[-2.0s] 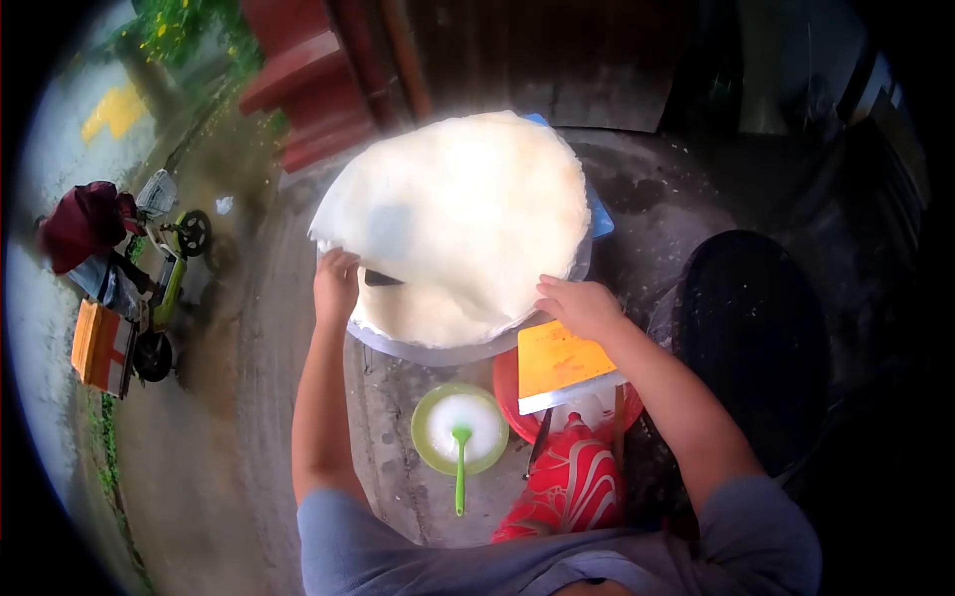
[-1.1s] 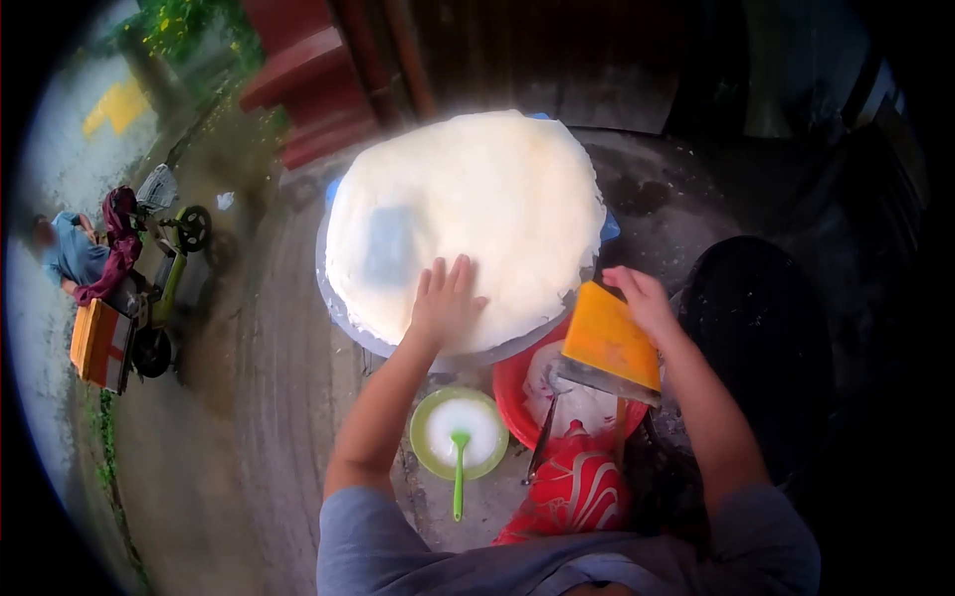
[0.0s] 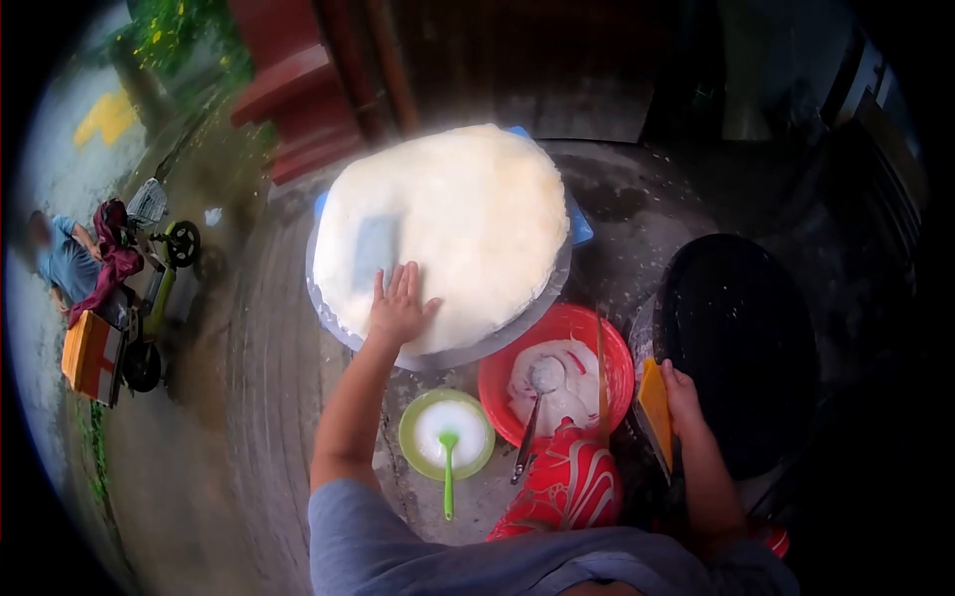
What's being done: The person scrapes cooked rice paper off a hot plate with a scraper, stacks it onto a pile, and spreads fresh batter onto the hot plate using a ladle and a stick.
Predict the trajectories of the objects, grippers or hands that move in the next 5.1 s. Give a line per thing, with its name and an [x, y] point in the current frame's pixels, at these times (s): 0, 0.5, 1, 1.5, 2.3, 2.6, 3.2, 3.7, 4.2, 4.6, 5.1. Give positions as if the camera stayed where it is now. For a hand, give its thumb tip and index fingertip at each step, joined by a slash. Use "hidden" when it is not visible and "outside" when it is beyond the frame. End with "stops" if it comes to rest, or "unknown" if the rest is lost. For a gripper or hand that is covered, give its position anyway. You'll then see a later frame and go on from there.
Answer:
yellow scraper with metal edge: [654, 413] [647, 417] [653, 422] [651, 402] [641, 407] [647, 404] [514, 259] stops
black smartphone: [375, 252] [375, 252] [375, 252] [375, 252] [369, 256] [292, 316] [360, 275] stops
long flat wooden stick: [603, 378] [603, 378] [603, 378] [603, 378] [603, 378] [603, 378] [603, 378] [609, 389] [784, 378] [794, 418] [754, 437]
left hand: [439, 298]/[412, 263] [490, 256]/[459, 228] [413, 299]/[394, 273] [331, 314]/[333, 309] [361, 275]/[343, 264] [319, 325]/[286, 341] [381, 314]/[334, 298] [445, 465]/[432, 439] [483, 483]/[480, 460] [510, 490]/[510, 469] [500, 500]/[498, 480]
right hand: [665, 362]/[649, 369] [654, 366]/[638, 374] [662, 375]/[639, 388] [661, 372]/[634, 398] [653, 380]/[630, 404] [658, 381]/[637, 399] [534, 259]/[532, 253] [592, 442]/[630, 429] [754, 427]/[773, 401] [763, 461]/[784, 438] [756, 498]/[763, 472]

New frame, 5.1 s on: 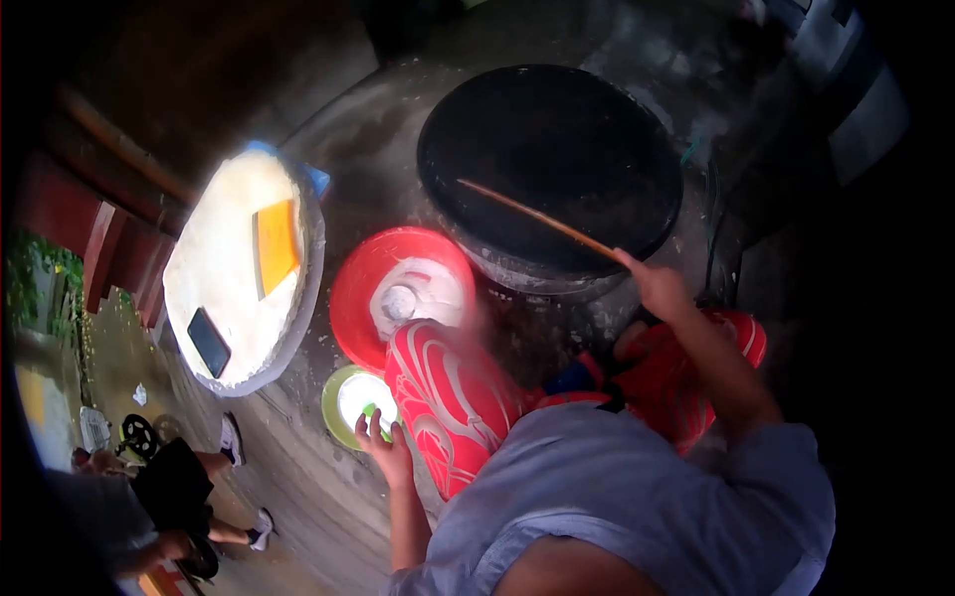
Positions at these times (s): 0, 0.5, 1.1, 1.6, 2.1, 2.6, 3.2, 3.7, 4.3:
long flat wooden stick: [552, 225] [417, 230] [325, 416] [309, 387] [499, 298] [513, 305] stops
metal ladle: [398, 310] [398, 310] [398, 310] [398, 310] [409, 336] [379, 343] [418, 317] [404, 324] [436, 334]
green plastic brush: [376, 420] [374, 426] [361, 437] [359, 425] [364, 414] stops
left hand: [394, 429]/[377, 414] [403, 430]/[383, 425] [388, 452]/[397, 454] [384, 427]/[387, 430] [394, 335]/[408, 335] [367, 352]/[367, 352] [416, 340]/[415, 342] [402, 342]/[402, 345] [430, 345]/[439, 343]
right hand: [643, 276]/[621, 248] [556, 279]/[545, 262] [383, 384]/[382, 376] [384, 350]/[385, 338] [578, 308]/[578, 307] [575, 322]/[580, 323] [582, 320]/[584, 320] [579, 321]/[581, 321] [577, 326]/[578, 327]

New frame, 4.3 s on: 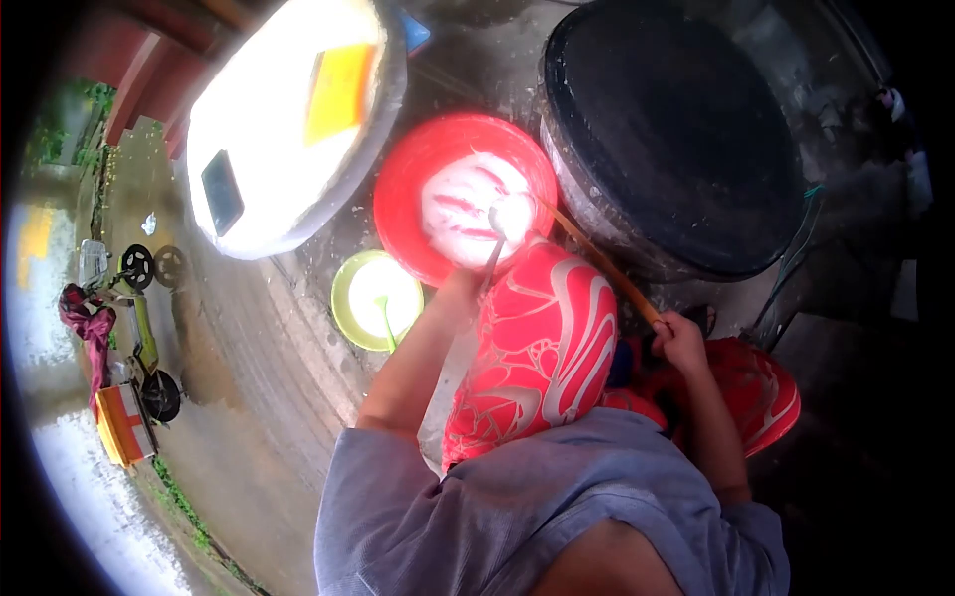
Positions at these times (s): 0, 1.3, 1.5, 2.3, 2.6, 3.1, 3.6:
long flat wooden stick: [609, 268] [612, 222] [609, 201] [686, 149] [660, 121] [665, 122] [646, 130]
metal ladle: [495, 256] [433, 271] [417, 241] [566, 71] [569, 94] [563, 84] outside
left hand: [487, 271]/[498, 272] [419, 301]/[432, 305] [394, 298]/[414, 303] [567, 85]/[582, 94] [580, 118]/[590, 112] [579, 122]/[570, 100] outside
right hand: [657, 324]/[656, 324] [670, 324]/[660, 321] [669, 319]/[664, 313] [713, 256]/[724, 222] [699, 206]/[703, 171] [701, 199]/[698, 171] [709, 211]/[701, 177]

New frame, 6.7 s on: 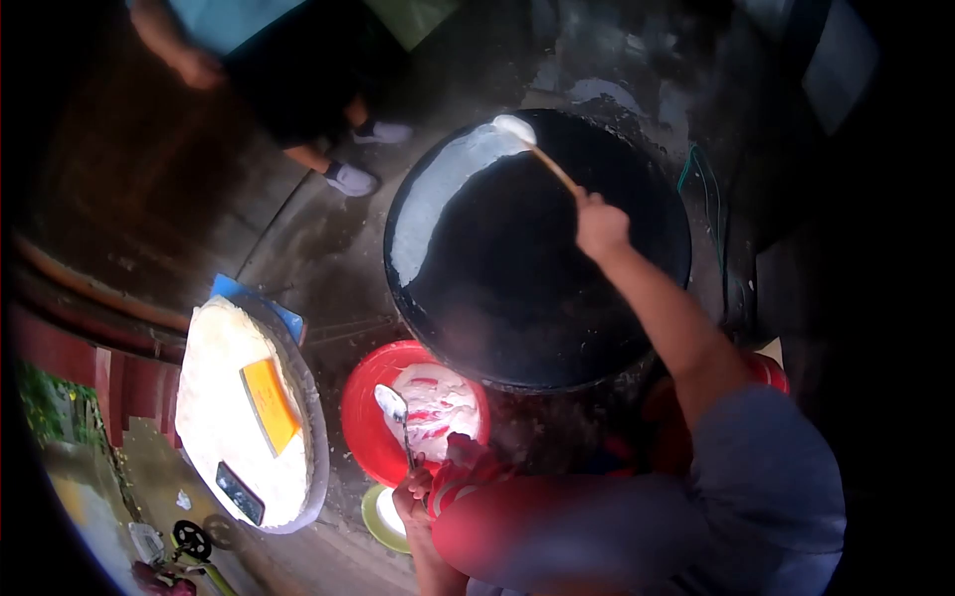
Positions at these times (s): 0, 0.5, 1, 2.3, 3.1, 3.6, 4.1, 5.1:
long flat wooden stick: [561, 176] [557, 204] [572, 183] [591, 187] [613, 194] [546, 236] [533, 248] [556, 384]
metal ladle: hidden hidden [396, 443] [396, 444] [395, 452] [396, 453] [396, 453] [388, 472]
right hand: [582, 231]/[579, 198] [577, 253]/[578, 213] [591, 215]/[592, 190] [627, 203]/[614, 195] [625, 225]/[615, 215] [589, 247]/[578, 240] [564, 270]/[552, 260] [596, 421]/[592, 396]

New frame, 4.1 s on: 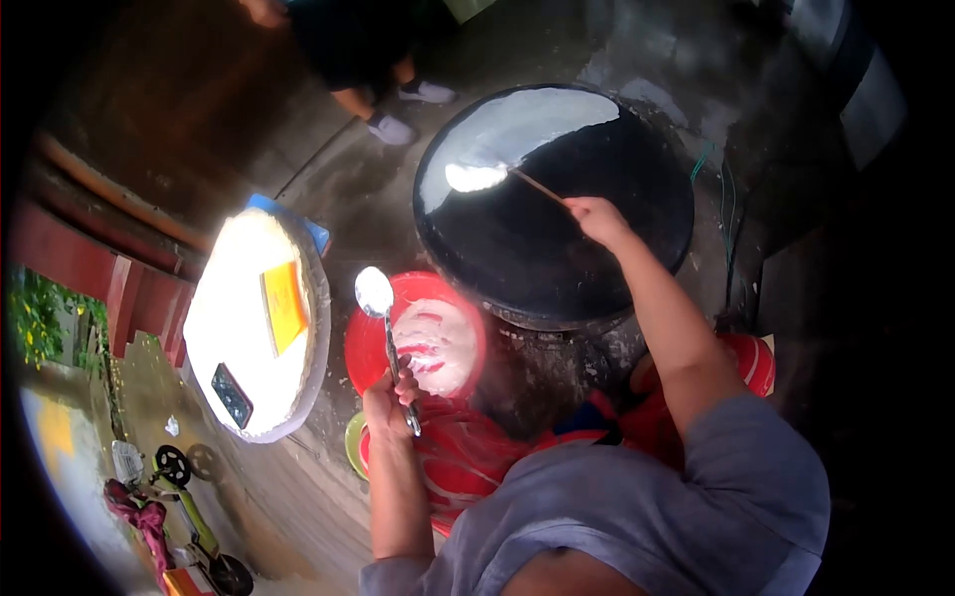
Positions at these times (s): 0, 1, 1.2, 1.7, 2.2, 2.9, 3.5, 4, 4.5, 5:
long flat wooden stick: [546, 192] [549, 312] [482, 283] [450, 304] [479, 309] [522, 329] [535, 333] [628, 300] [657, 288] [649, 296]
metal ladle: [391, 350] [380, 370] [381, 372] [372, 377] [376, 385] [380, 384] [384, 379] [392, 370] [393, 358] [396, 349]
left hand: [389, 369]/[404, 357] [378, 385]/[396, 373] [376, 389]/[394, 378] [370, 395]/[388, 386] [373, 400]/[389, 391] [376, 399]/[392, 391] [380, 393]/[396, 387] [388, 386]/[403, 377] [387, 373]/[402, 367] [387, 361]/[403, 353]
right hand: [570, 215]/[562, 206] [581, 356]/[580, 330] [498, 318]/[500, 289] [454, 327]/[461, 293] [475, 336]/[484, 297] [517, 362]/[529, 322] [560, 371]/[559, 334] [633, 339]/[637, 306] [662, 325]/[663, 299] [689, 312]/[681, 290]

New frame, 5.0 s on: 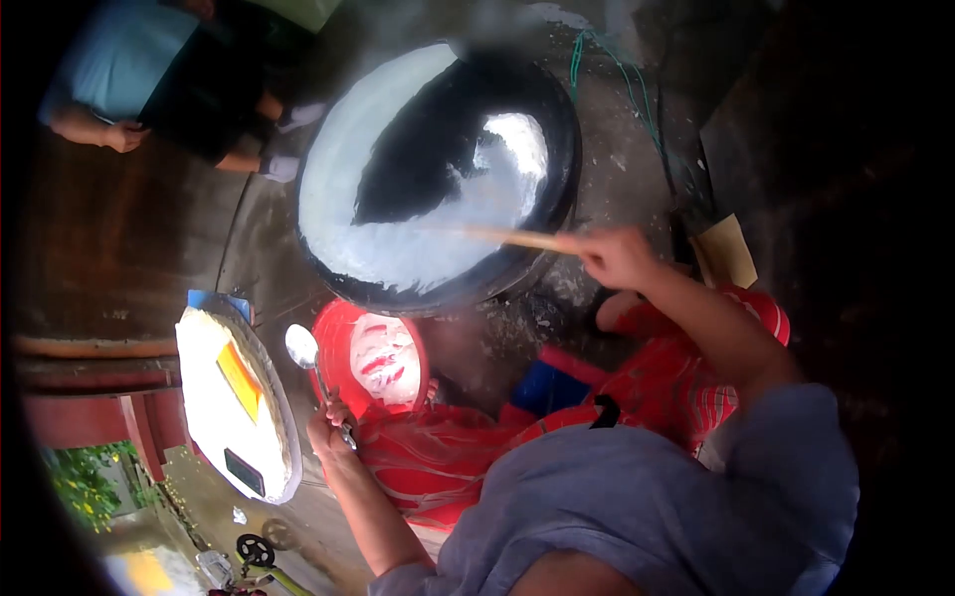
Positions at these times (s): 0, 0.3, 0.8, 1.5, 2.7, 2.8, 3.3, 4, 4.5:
long flat wooden stick: [537, 240] [563, 125] [528, 125] [524, 54] [473, 119] [452, 121] [491, 137] [417, 196] [401, 261]
metal ladle: [324, 387] [320, 381] [320, 372] [311, 359] [313, 377] [312, 376] [311, 385] [313, 387] [319, 387]
left hand: [321, 400]/[331, 388] [320, 395]/[329, 383] [318, 388]/[328, 376] [311, 378]/[321, 365] [318, 397]/[325, 383] [317, 397]/[325, 383] [315, 404]/[323, 390] stops
right hand: [596, 238]/[572, 218] [598, 157]/[578, 133] [579, 123]/[557, 108] [563, 65]/[538, 51] [512, 139]/[500, 128] [493, 137]/[481, 126] [516, 164]/[500, 152] [462, 195]/[449, 188] [445, 267]/[419, 250]

